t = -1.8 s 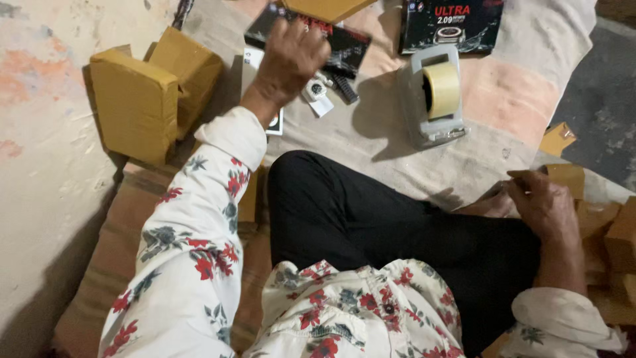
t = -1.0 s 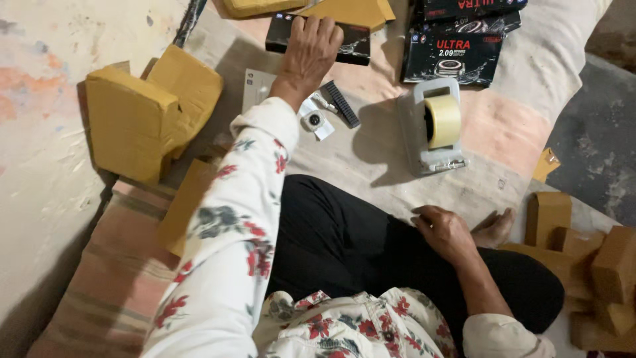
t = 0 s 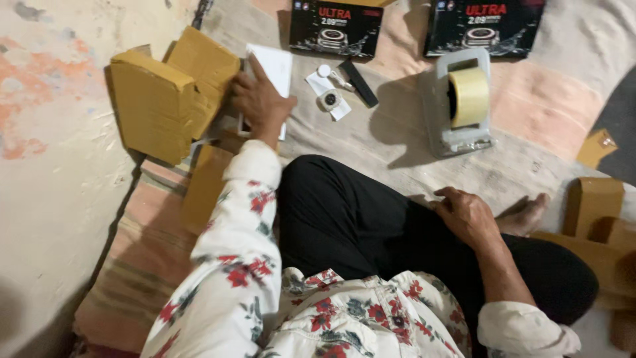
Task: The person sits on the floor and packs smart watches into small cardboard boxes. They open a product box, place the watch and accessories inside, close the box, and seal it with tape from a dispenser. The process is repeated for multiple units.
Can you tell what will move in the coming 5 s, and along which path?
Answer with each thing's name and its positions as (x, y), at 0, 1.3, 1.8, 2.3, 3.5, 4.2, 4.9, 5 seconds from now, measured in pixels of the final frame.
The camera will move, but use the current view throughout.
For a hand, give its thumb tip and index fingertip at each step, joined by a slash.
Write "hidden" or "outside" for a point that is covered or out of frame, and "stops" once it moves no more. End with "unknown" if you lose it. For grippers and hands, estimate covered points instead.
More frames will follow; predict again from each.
white watch box tray: (266, 89) (237, 118) (292, 137) (261, 206) (254, 204) (250, 207) (246, 209) (246, 212)
smart watch body: (330, 99) (356, 90) (379, 114) (358, 133) (386, 136) (376, 161) (368, 149) (366, 153)
left hand: (293, 101)/(247, 56) (271, 126)/(306, 103) (308, 107)/(350, 95) (289, 155)/(336, 142) (292, 147)/(337, 139) stops
right hand: (436, 204)/(439, 193) (376, 83)/(375, 87) (459, 107)/(402, 93) (441, 106)/(388, 99) (426, 101)/(403, 114) (444, 107)/(390, 77) (402, 122)/(390, 121) (401, 122)/(393, 120)

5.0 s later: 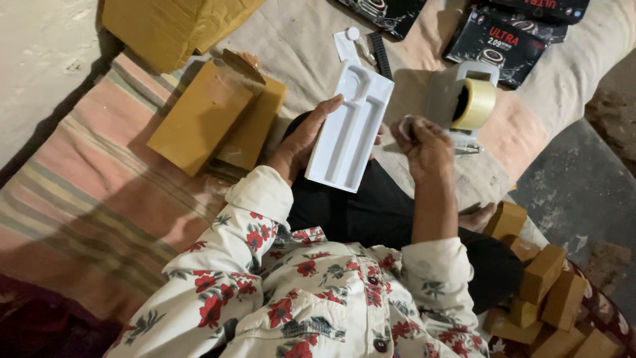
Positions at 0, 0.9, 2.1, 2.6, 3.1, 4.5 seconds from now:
white watch box tray: (349, 129) (351, 131) (339, 144) (352, 128) (346, 123) (350, 135)
smart watch body: (407, 129) (363, 87) (345, 100) (356, 87) (348, 82) (352, 92)
long black ribbed strap: (382, 56) (382, 56) (382, 56) (382, 56) (392, 72) (378, 139)
left hand: (339, 95)/(374, 108) (342, 94)/(373, 108) (323, 101)/(367, 125) (330, 86)/(376, 117) (322, 81)/(371, 109) (336, 101)/(361, 110)
right hand: (421, 118)/(412, 114) (376, 78)/(381, 77) (405, 97)/(405, 97) (365, 83)/(375, 83) (386, 92)/(402, 88) (385, 144)/(386, 143)

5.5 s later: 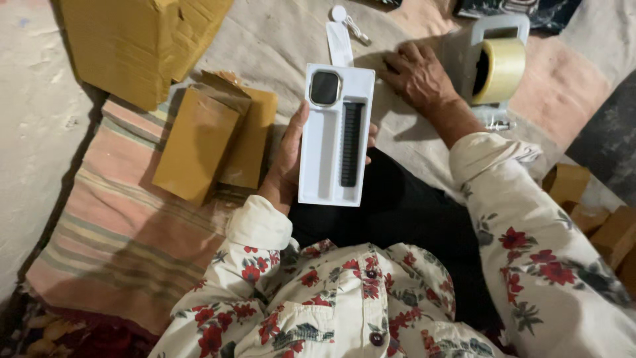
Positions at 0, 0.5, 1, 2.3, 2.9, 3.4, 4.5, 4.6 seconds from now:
white watch box tray: (336, 135) (335, 142) (336, 144) (336, 126) (348, 116) (322, 171) (363, 133) (364, 135)
smart watch body: (324, 88) (323, 93) (334, 96) (321, 79) (330, 68) (304, 127) (349, 86) (351, 87)
long black ribbed strap: (351, 144) (349, 148) (352, 150) (352, 138) (366, 119) (340, 180) (380, 125) (381, 146)
black strap with buckle: (391, 68) (425, 104) (357, 164) (352, 154) (368, 134) (340, 195) (382, 144) (381, 165)
white charging cable: (349, 23) (349, 23) (349, 23) (406, 66) (339, 132) (310, 191) (359, 155) (359, 158)
folded white paper leaflet: (339, 44) (339, 44) (339, 44) (339, 44) (339, 44) (339, 44) (412, 168) (413, 164)
left hand: (303, 99)/(362, 103) (298, 108)/(358, 110) (313, 113)/(344, 115) (303, 93)/(360, 92) (309, 81)/(374, 79) (283, 141)/(351, 150) (330, 100)/(376, 103) (330, 103)/(377, 104)
right hand: (394, 78)/(383, 72) (422, 112)/(425, 113) (363, 136)/(349, 143) (404, 97)/(418, 92) (341, 160)/(353, 149) (348, 68)/(372, 58) (380, 148)/(388, 144) (404, 142)/(410, 141)

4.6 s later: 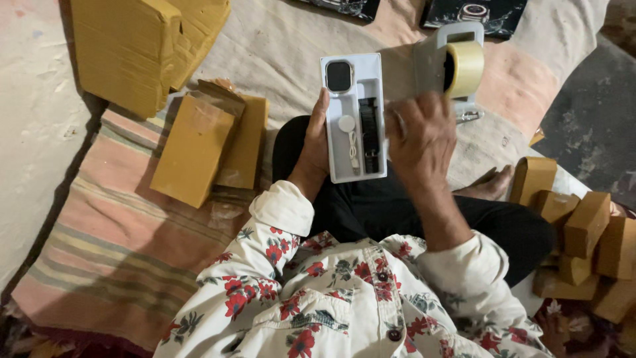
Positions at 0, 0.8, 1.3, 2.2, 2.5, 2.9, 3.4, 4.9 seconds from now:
white watch box tray: (354, 117) (346, 112) (347, 112) (355, 116) (354, 111) (357, 112) (360, 113) (365, 128)
smart watch body: (339, 76) (328, 72) (333, 72) (339, 79) (333, 74) (336, 78) (342, 80) (352, 87)
long black ribbed strap: (369, 129) (362, 121) (364, 102) (370, 117) (372, 122) (373, 110) (379, 116) (379, 138)
black strap with buckle: (371, 145) (365, 136) (370, 143) (377, 155) (375, 138) (376, 120) (381, 130) (379, 162)
folded white paper leaflet: (399, 114) (398, 136) (353, 104) (360, 141) (400, 94) (373, 138) (360, 134) (356, 147)
left hand: (322, 90)/(363, 90) (312, 84)/(362, 79) (318, 86)/(363, 83) (349, 108)/(363, 99) (332, 104)/(359, 95) (363, 111)/(371, 99) (368, 114)/(376, 97) (363, 129)/(368, 112)
right hand: (390, 116)/(395, 113) (404, 129)/(410, 123) (356, 120)/(365, 124) (362, 120)/(369, 107) (410, 103)/(415, 95) (373, 150)/(390, 140) (366, 146)/(371, 162) (368, 142)/(368, 130)

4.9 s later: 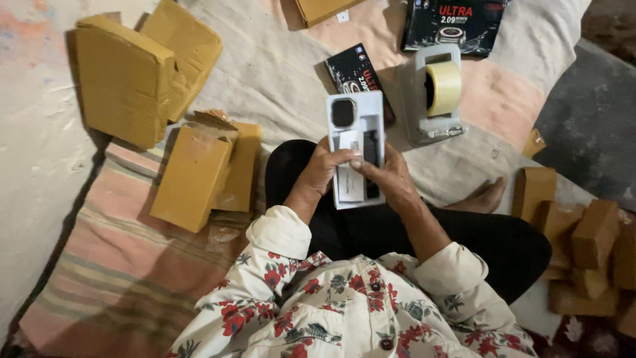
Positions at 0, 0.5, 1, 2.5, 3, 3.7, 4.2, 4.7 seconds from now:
black ULTRA watch box lid: (356, 76) (359, 84) (309, 63) (321, 142) (354, 143) (334, 88) stops
white watch box tray: (357, 150) (400, 125) (389, 106) (330, 155) hidden hidden hidden hidden
smart watch body: (343, 112) (416, 86) (415, 71) hidden hidden hidden hidden hidden
long black ribbed strap: (371, 159) (411, 133) (400, 116) hidden hidden hidden hidden hidden
black strap with buckle: (372, 181) (396, 158) (378, 136) hidden hidden hidden hidden hidden
folded white paper leaflet: (350, 167) (388, 139) (375, 115) hidden hidden hidden hidden hidden
small brown cardboard box: (326, 9) (326, 9) (326, 9) (326, 9) (326, 9) (326, 9) (326, 9) outside
left hand: (354, 151)/(360, 135) (357, 94)/(380, 73) (320, 77)/(292, 58) (347, 187)/(288, 121) (335, 210)/(354, 134) (307, 148)/(278, 117) (311, 124)/(298, 126) (315, 37)/outside
right hand: (360, 163)/(360, 151) (391, 137)/(393, 130) (378, 114)/(384, 109) (337, 150)/(330, 130) (361, 149)/(357, 140) (353, 146)/(356, 151) (342, 153)/(346, 159) (339, 162)/(341, 161)

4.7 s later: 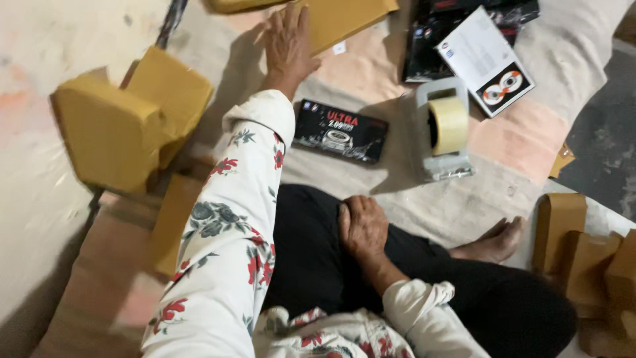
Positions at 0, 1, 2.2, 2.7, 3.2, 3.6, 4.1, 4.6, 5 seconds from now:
black ULTRA watch box lid: (340, 131) (340, 131) (340, 131) (334, 123) (428, 120) (385, 218) (331, 269) (330, 252) (326, 277)
small brown cardboard box: (340, 20) (326, 295) (300, 335) (285, 322) (287, 350) outside outside outside outside
left hand: (317, 64)/(305, 6) (295, 304)/(306, 287) (285, 263)/(299, 246) (280, 255)/(296, 232) (275, 256)/(299, 236) (273, 259)/(291, 259) (288, 274)/(305, 270) (313, 287)/(277, 245) (319, 278)/(292, 245)
right hand: (343, 207)/(346, 204) (377, 224)/(374, 183) (350, 261)/(354, 226) (340, 142)/(351, 101) (435, 145)/(426, 137) (394, 243)/(395, 210) (341, 290)/(356, 209) (354, 257)/(357, 230) (354, 268)/(343, 257)

